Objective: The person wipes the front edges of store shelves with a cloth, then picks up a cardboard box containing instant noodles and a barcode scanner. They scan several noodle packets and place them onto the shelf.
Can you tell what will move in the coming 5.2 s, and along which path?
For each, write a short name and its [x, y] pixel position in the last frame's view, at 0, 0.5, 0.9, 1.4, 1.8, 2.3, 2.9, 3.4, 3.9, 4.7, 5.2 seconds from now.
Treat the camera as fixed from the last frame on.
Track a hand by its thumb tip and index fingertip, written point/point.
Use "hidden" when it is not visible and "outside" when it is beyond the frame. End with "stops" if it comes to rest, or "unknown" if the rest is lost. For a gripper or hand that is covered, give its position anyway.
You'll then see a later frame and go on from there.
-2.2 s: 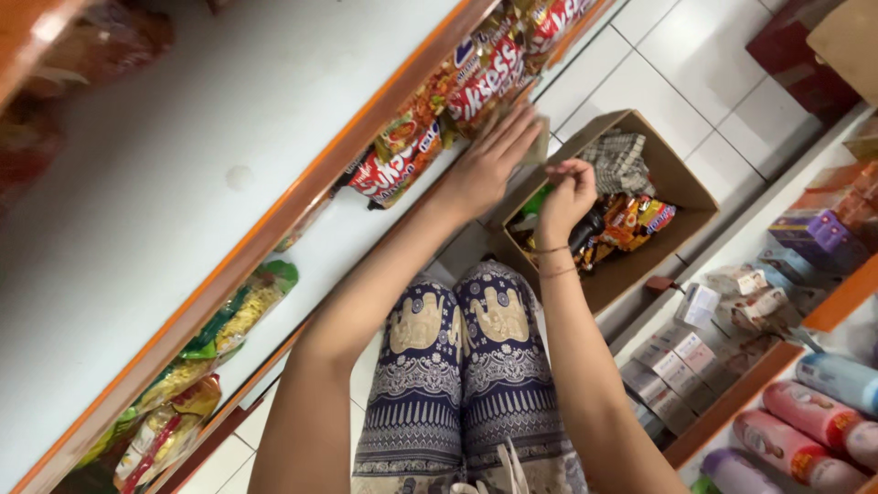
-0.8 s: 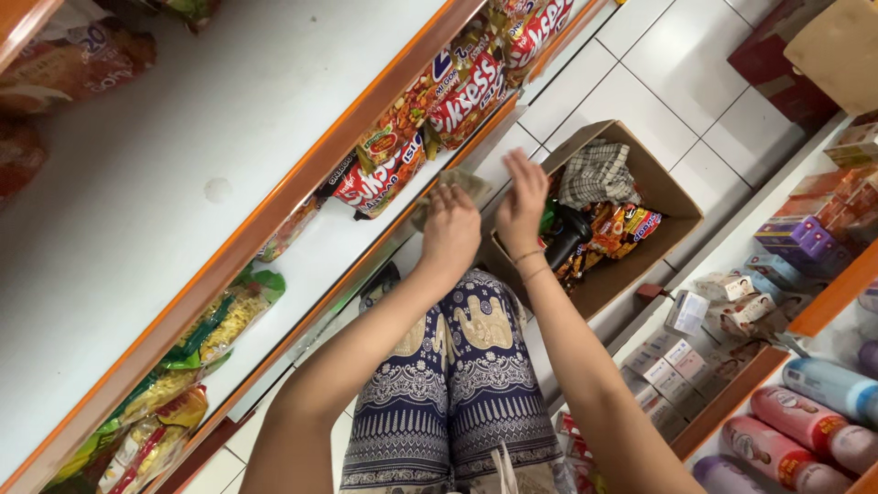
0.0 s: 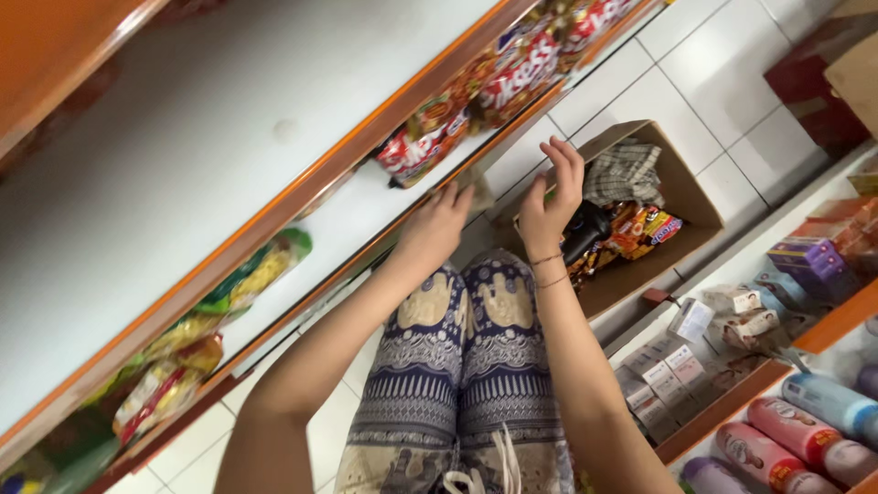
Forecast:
small olive-beige folded cloth: [469, 189] [297, 233] [322, 195] [292, 216] [197, 281] [231, 256] [202, 263] [164, 302] [233, 284] [557, 251] [551, 263]
checkered cloth: [623, 173] [623, 173] [623, 173] [623, 173] [623, 173] [623, 173] [623, 173] [623, 173] [623, 173] [623, 173] [578, 204]
left hand: [449, 220]/[462, 187] [318, 246]/[310, 223] [362, 211]/[354, 184] [328, 237]/[335, 202] [251, 285]/[246, 257] [273, 257]/[273, 227] [264, 256]/[255, 230] [222, 264]/[220, 248] [292, 251]/[289, 225] [513, 239]/[520, 222] [530, 256]/[531, 244]
right hand: [547, 175]/[542, 147] [436, 175]/[418, 155] [402, 182]/[383, 165] [353, 220]/[324, 200] [319, 244]/[292, 225] [320, 240]/[294, 205] [265, 270]/[240, 237] [248, 268]/[230, 229] [317, 237]/[314, 215] [545, 255]/[549, 252] [533, 267]/[536, 268]

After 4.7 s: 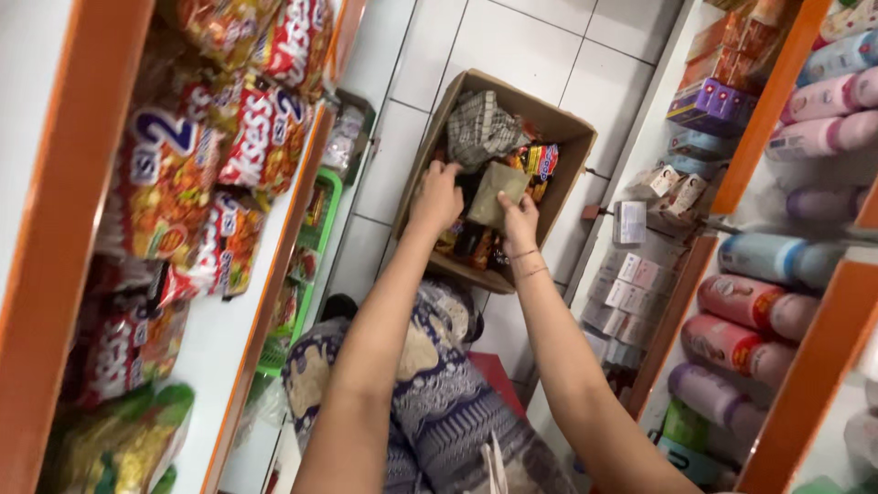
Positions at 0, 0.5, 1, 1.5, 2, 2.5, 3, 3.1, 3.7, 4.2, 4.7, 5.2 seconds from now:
small olive-beige folded cloth: [498, 193] [505, 200] [490, 168] stops
checkered cloth: [483, 130] [486, 145] [553, 185] [526, 246] [371, 311] [228, 414] outside outside outside hidden hidden hidden
left hand: [457, 190]/[458, 167] [485, 197]/[482, 183] [538, 235]/[535, 218] [512, 307]/[505, 293] [337, 388]/[335, 303] outside/[169, 489] outside outside unknown
right hand: [500, 189]/[504, 183] [497, 203]/[500, 202] [541, 203]/[527, 190] [569, 245]/[511, 215] [451, 338]/[379, 307] [299, 371]/[280, 358] outside outside outside unknown

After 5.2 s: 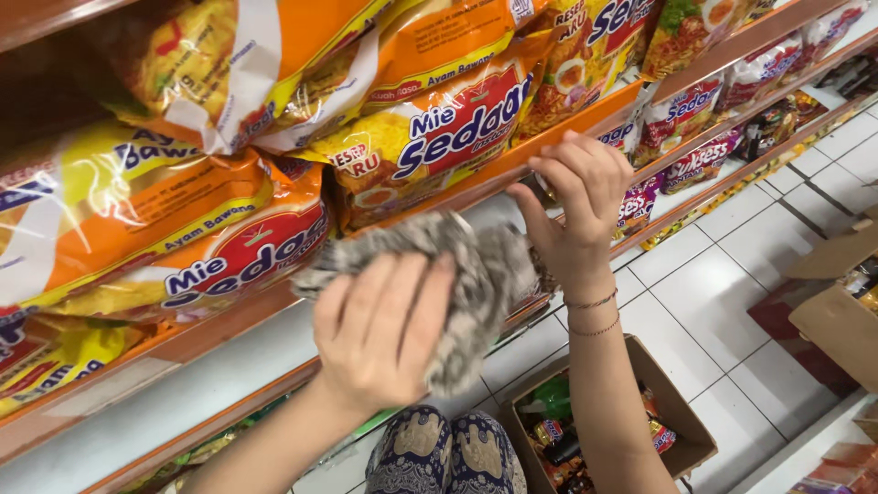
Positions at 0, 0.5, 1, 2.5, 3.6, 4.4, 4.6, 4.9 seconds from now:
checkered cloth: [432, 288] [477, 235] [606, 174] [395, 225] [65, 398] outside outside outside
left hand: [453, 310]/[437, 256] [485, 232]/[494, 179] [621, 188]/[637, 117] [424, 241]/[443, 191] [87, 390]/[69, 362] outside outside outside
right hand: [507, 189]/[539, 164] [545, 185]/[579, 171] [620, 194]/[657, 192] [465, 240]/[472, 198] [99, 455]/[52, 420] outside outside outside

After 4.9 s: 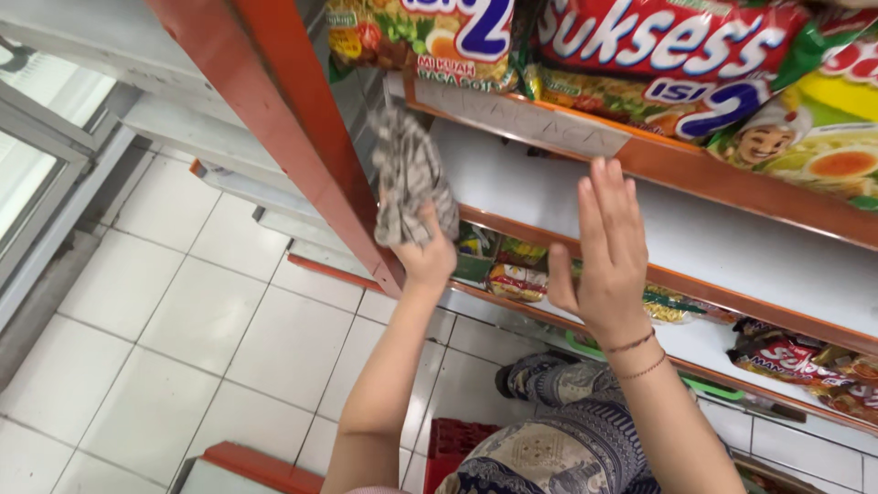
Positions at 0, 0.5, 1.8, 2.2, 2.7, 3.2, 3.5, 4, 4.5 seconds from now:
checkered cloth: [412, 178] [537, 244] [543, 272] [480, 248] [445, 228] [526, 258] [590, 275] [757, 332] [705, 297]
left hand: [427, 199]/[399, 171] [558, 262]/[566, 241] [547, 285]/[579, 265] [500, 270]/[511, 233] [467, 230]/[456, 198] [547, 269]/[573, 256] [605, 282]/[637, 269] [758, 384]/[810, 349] [717, 316]/[776, 318]
right hand: [562, 239]/[585, 181] [573, 312]/[584, 271] [586, 317]/[595, 288] [589, 312]/[595, 278] [594, 311]/[595, 281] [601, 317]/[605, 287] [646, 318]/[653, 293] [783, 378]/[818, 363] [793, 382]/[820, 373]

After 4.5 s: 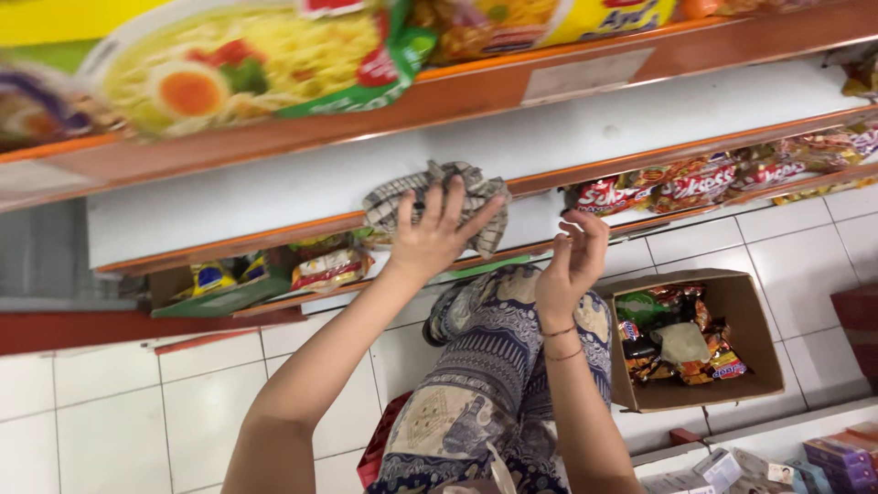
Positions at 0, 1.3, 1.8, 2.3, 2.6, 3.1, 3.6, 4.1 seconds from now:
checkered cloth: [442, 206] [673, 218] [740, 208] [728, 221] [648, 274] [590, 283] [635, 281] [605, 289]
left hand: [469, 214]/[499, 192] [684, 228]/[744, 207] [761, 227]/[819, 203] [737, 264]/[782, 228] [660, 315]/[684, 280] [595, 301]/[614, 288] [642, 300]/[654, 279] [625, 314]/[642, 294]
right hand: [560, 233]/[570, 214] [725, 266]/[740, 254] [754, 279]/[772, 268] [751, 286]/[767, 275] [737, 308]/[751, 298] [705, 308]/[714, 300] [700, 312]/[706, 302] [649, 296]/[662, 262]

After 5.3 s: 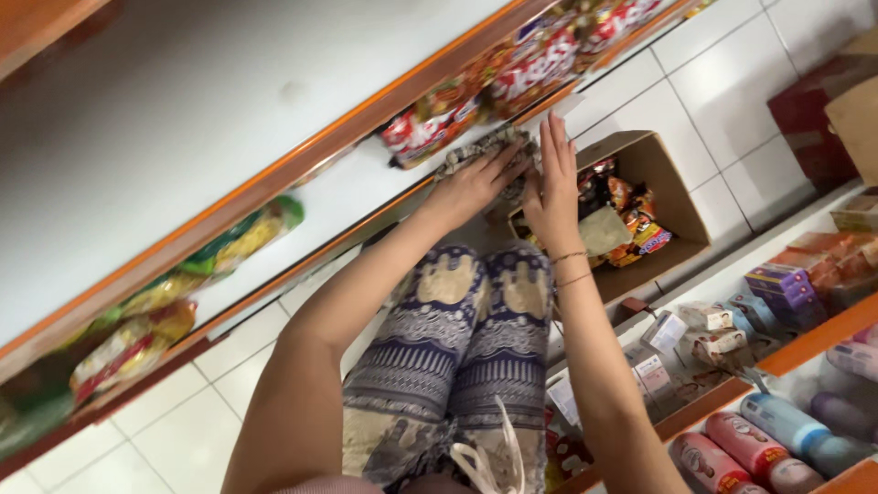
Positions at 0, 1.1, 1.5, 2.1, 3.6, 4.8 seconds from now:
checkered cloth: [491, 161] [384, 158] [365, 181] [281, 239] [221, 284] [232, 278]
left hand: [493, 183]/[525, 158] [404, 169]/[405, 134] [379, 192]/[390, 158] [295, 259]/[305, 242] [247, 279]/[189, 283] [269, 318]/[205, 269]
right hand: [540, 176]/[544, 121] [435, 172]/[409, 137] [415, 181]/[385, 150] [366, 221]/[332, 197] [250, 316]/[222, 301] [304, 279]/[263, 257]

